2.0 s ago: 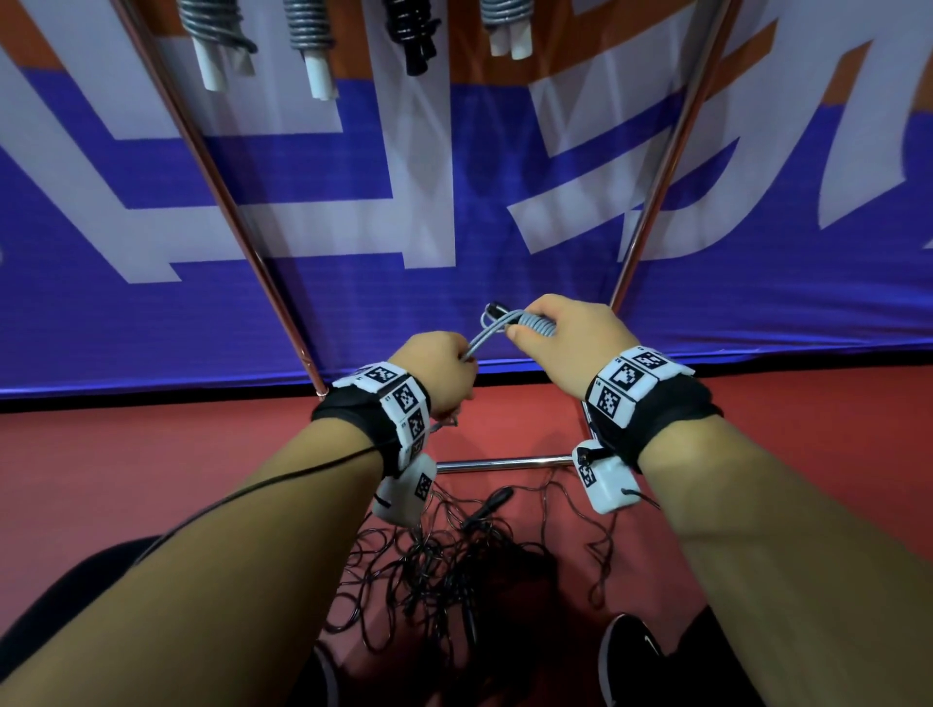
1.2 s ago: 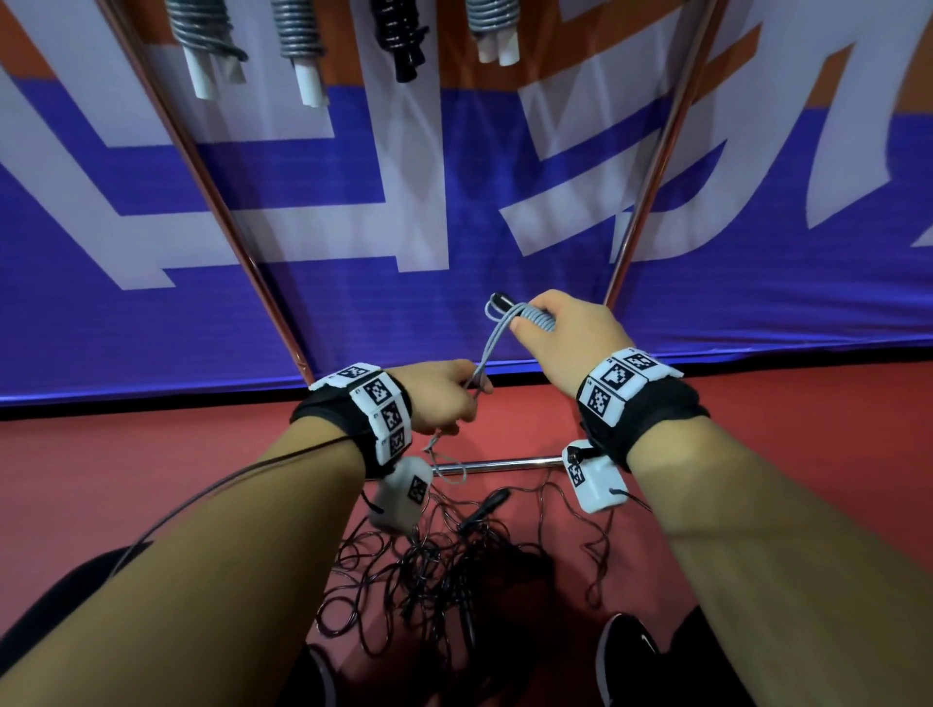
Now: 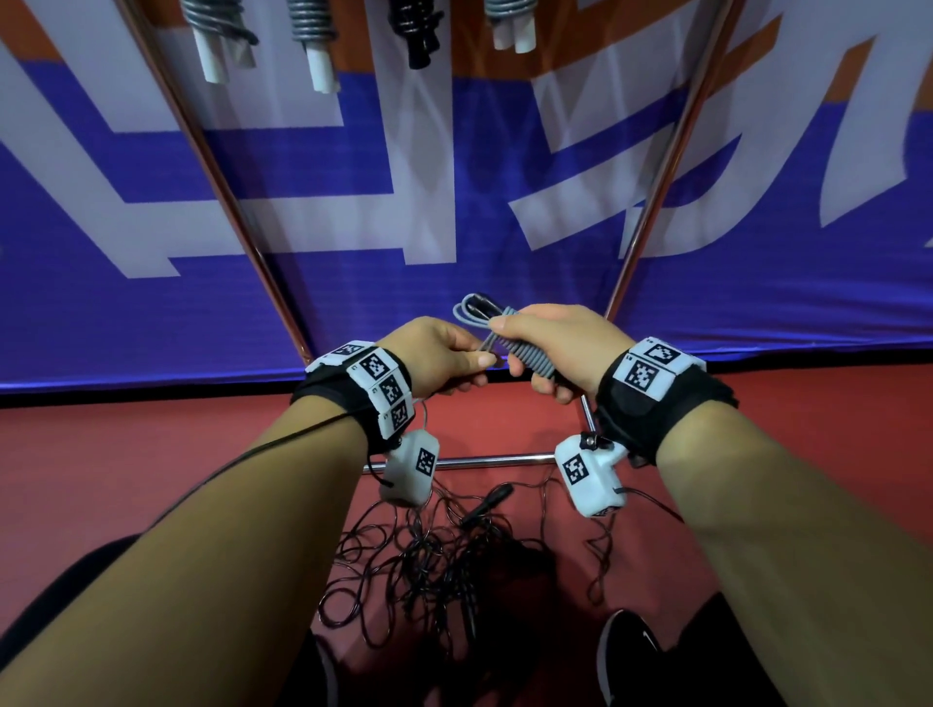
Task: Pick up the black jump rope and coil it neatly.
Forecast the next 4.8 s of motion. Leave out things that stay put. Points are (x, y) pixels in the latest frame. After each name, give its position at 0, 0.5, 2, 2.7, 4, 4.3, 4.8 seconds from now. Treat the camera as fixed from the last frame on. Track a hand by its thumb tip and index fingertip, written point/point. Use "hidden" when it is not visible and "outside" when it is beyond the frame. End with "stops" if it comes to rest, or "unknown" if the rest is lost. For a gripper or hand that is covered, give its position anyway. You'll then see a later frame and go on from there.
gray jump rope with black handles: (522, 350) (512, 417) (527, 329) (529, 324) (524, 354) (519, 370) (521, 421)
left hand: (491, 358)/(492, 367) (473, 371)/(490, 364) (475, 398)/(480, 385) (505, 357)/(504, 357) (479, 374)/(475, 371) (469, 355)/(451, 349) (471, 363)/(491, 362)
right hand: (495, 317)/(502, 342) (475, 392)/(482, 423) (518, 333)/(523, 339) (520, 327)/(523, 326) (492, 312)/(503, 349) (487, 341)/(490, 367) (474, 399)/(474, 402)

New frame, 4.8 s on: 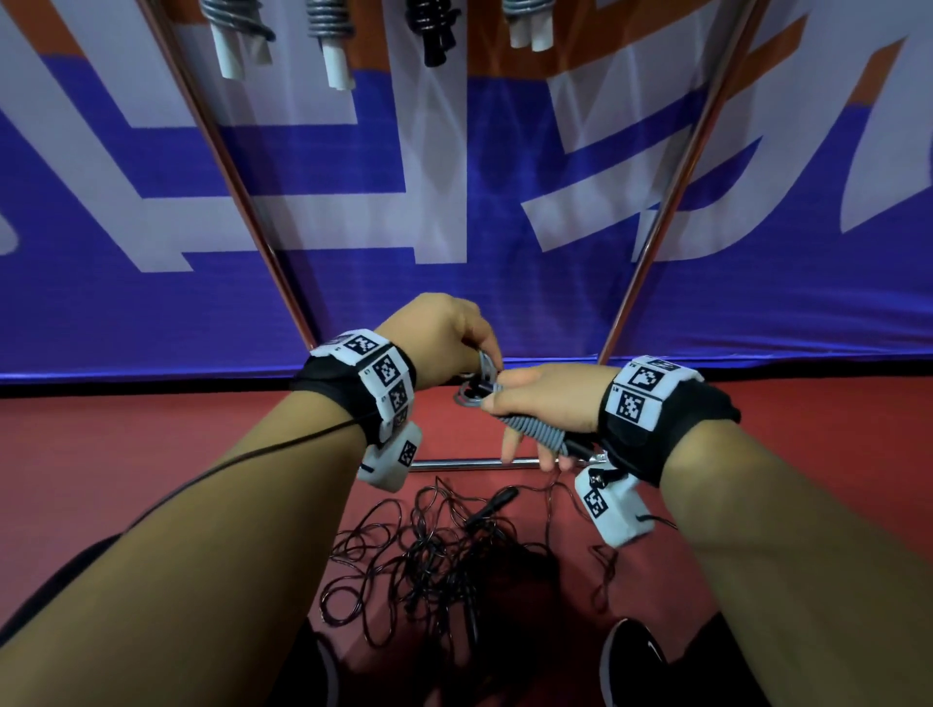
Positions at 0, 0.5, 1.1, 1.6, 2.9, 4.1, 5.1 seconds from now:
gray jump rope with black handles: (529, 424) (532, 344) (555, 318) (565, 355) (565, 337) (536, 420) (540, 363)
left hand: (479, 364)/(500, 363) (477, 369)/(489, 359) (482, 295)/(504, 324) (508, 321)/(506, 329) (499, 348)/(490, 350) (496, 352)/(503, 353) (502, 330)/(490, 342)
right hand: (482, 400)/(481, 404) (524, 348)/(530, 356) (544, 318)/(553, 330) (544, 310)/(543, 322) (540, 278)/(534, 318) (490, 375)/(495, 378) (521, 296)/(511, 323)

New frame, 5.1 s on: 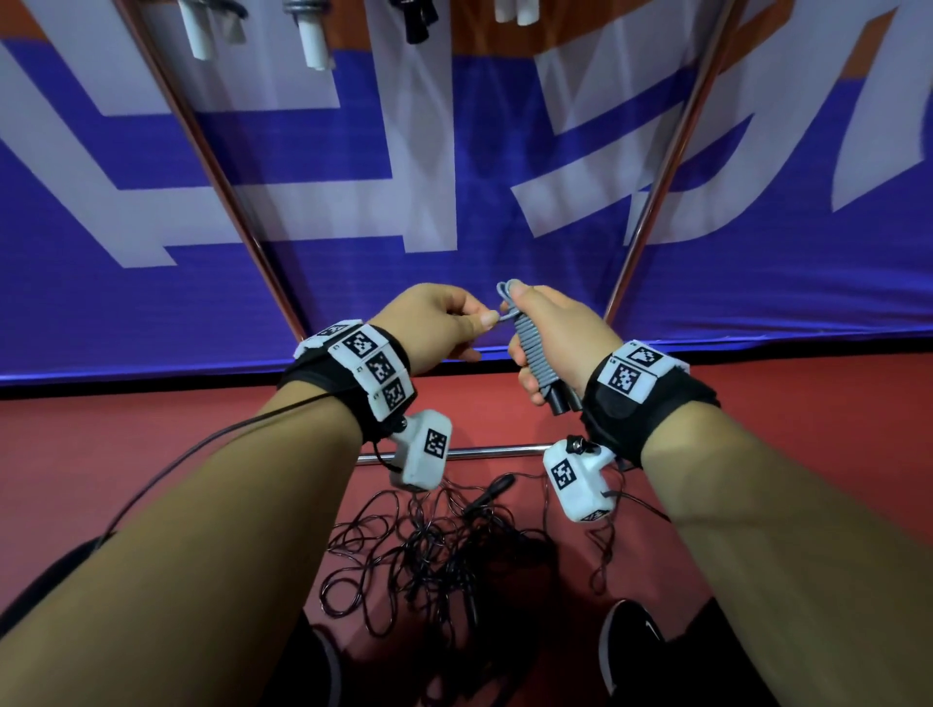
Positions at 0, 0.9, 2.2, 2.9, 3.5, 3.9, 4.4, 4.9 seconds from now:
gray jump rope with black handles: (534, 350) (518, 346) (520, 343) (516, 339) (516, 343) (519, 351) (512, 322) (506, 331)
left hand: (494, 317)/(483, 329) (478, 296)/(498, 296) (487, 306)/(491, 305) (492, 292)/(496, 284) (490, 286)/(492, 268) (494, 300)/(504, 289) (481, 275)/(488, 269) (491, 261)/(509, 261)
right hand: (513, 282)/(503, 310) (505, 293)/(498, 303) (509, 285)/(499, 296) (510, 283)/(494, 295) (508, 290)/(496, 292) (506, 291)/(493, 307) (486, 312)/(493, 327) (472, 321)/(483, 338)

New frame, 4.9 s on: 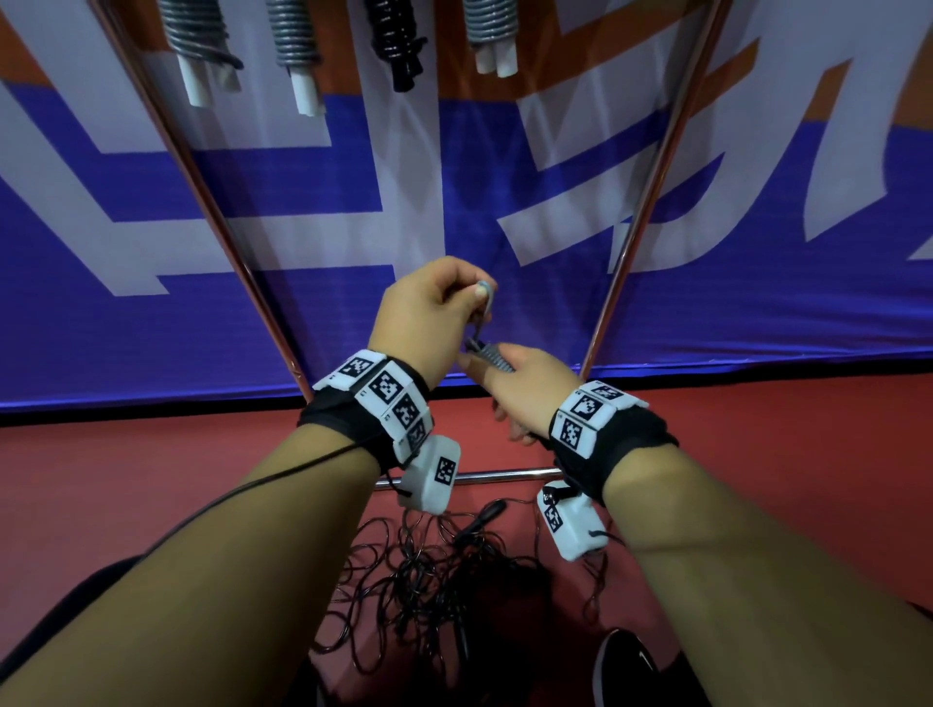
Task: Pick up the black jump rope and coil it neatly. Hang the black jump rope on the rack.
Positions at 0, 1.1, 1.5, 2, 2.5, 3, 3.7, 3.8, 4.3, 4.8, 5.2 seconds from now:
gray jump rope with black handles: (494, 357) (560, 199) (615, 14) outside outside stops
black jump rope: (485, 519) (485, 519) (485, 519) (485, 519) (485, 519) (485, 519) (485, 519) (485, 519) (485, 519) (508, 501) (494, 437)
left hand: (476, 293)/(493, 294) (579, 17)/(566, 21) outside outside outside (493, 348)/(498, 341) (481, 526)/(488, 532) (488, 529)/(491, 528) (492, 544)/(482, 543) (503, 518)/(488, 508) (463, 434)/(461, 446)
right hand: (459, 351)/(470, 366) (584, 28)/(601, 44) outside outside outside/(601, 13) (521, 340)/(514, 344) (536, 549)/(540, 553) (532, 551)/(538, 546) (515, 529)/(513, 541) (508, 490)/(510, 495) (513, 436)/(512, 429)

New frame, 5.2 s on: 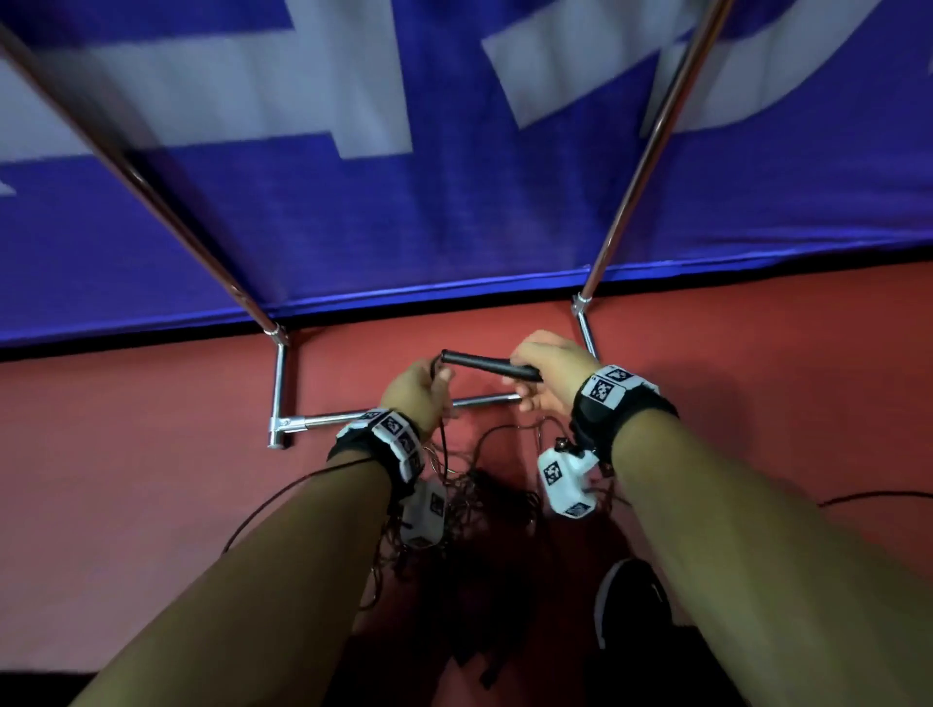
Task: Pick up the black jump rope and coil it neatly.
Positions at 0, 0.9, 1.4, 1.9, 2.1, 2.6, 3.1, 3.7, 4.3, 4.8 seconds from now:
black jump rope: (488, 366) (515, 286) (572, 229) (526, 257) (562, 241) (507, 346) (534, 240) (487, 309) (560, 256) (557, 266)
left hand: (450, 366)/(449, 380) (364, 280)/(412, 233) (386, 311)/(387, 313) (369, 365)/(431, 307) (430, 424)/(436, 446) (246, 73)/(272, 55) (421, 450)/(468, 423) (240, 140)/(326, 177) (463, 377)/(397, 293) (434, 328)/(452, 356)
right hand: (512, 368)/(511, 360) (418, 233)/(414, 279) (501, 168)/(454, 158) (461, 205)/(393, 187) (547, 132)/(500, 77) (439, 357)/(401, 340) (518, 86)/(489, 99) (390, 271)/(392, 320) (474, 157)/(471, 169) (519, 156)/(490, 196)

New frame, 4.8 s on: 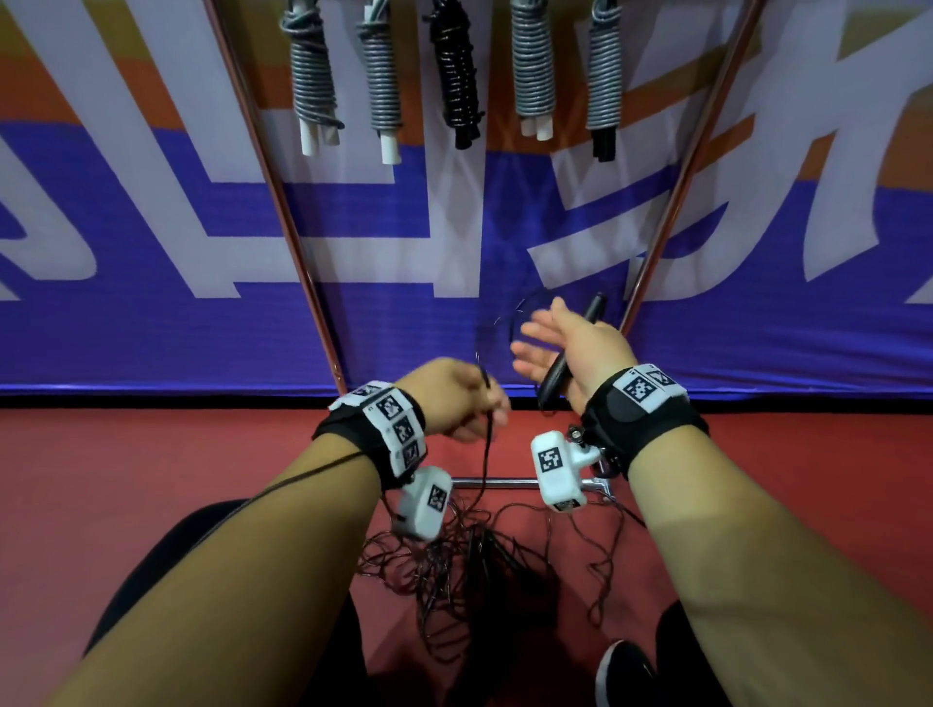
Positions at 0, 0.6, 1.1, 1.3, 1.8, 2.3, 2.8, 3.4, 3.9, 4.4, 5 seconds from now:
black jump rope: (561, 364) (536, 353) (552, 348) (532, 384) (535, 354) (568, 346) (516, 392) (529, 359) (578, 359) (547, 356) (551, 390)
left hand: (493, 386)/(502, 401) (465, 364)/(484, 361) (499, 351)/(498, 358) (459, 298)/(465, 301) (470, 383)/(490, 365) (508, 363)/(499, 402) (405, 296)/(479, 295) (407, 312)/(469, 341) (497, 361)/(512, 358) (451, 342)/(480, 326) (451, 289)/(465, 292)
right hand: (543, 308)/(527, 325) (512, 300)/(491, 312) (534, 296)/(523, 289) (489, 346)/(474, 370) (513, 296)/(491, 288) (581, 280)/(552, 296) (504, 333)/(472, 381) (498, 318)/(485, 317) (551, 320)/(547, 316) (511, 314)/(501, 324) (504, 371)/(492, 373)

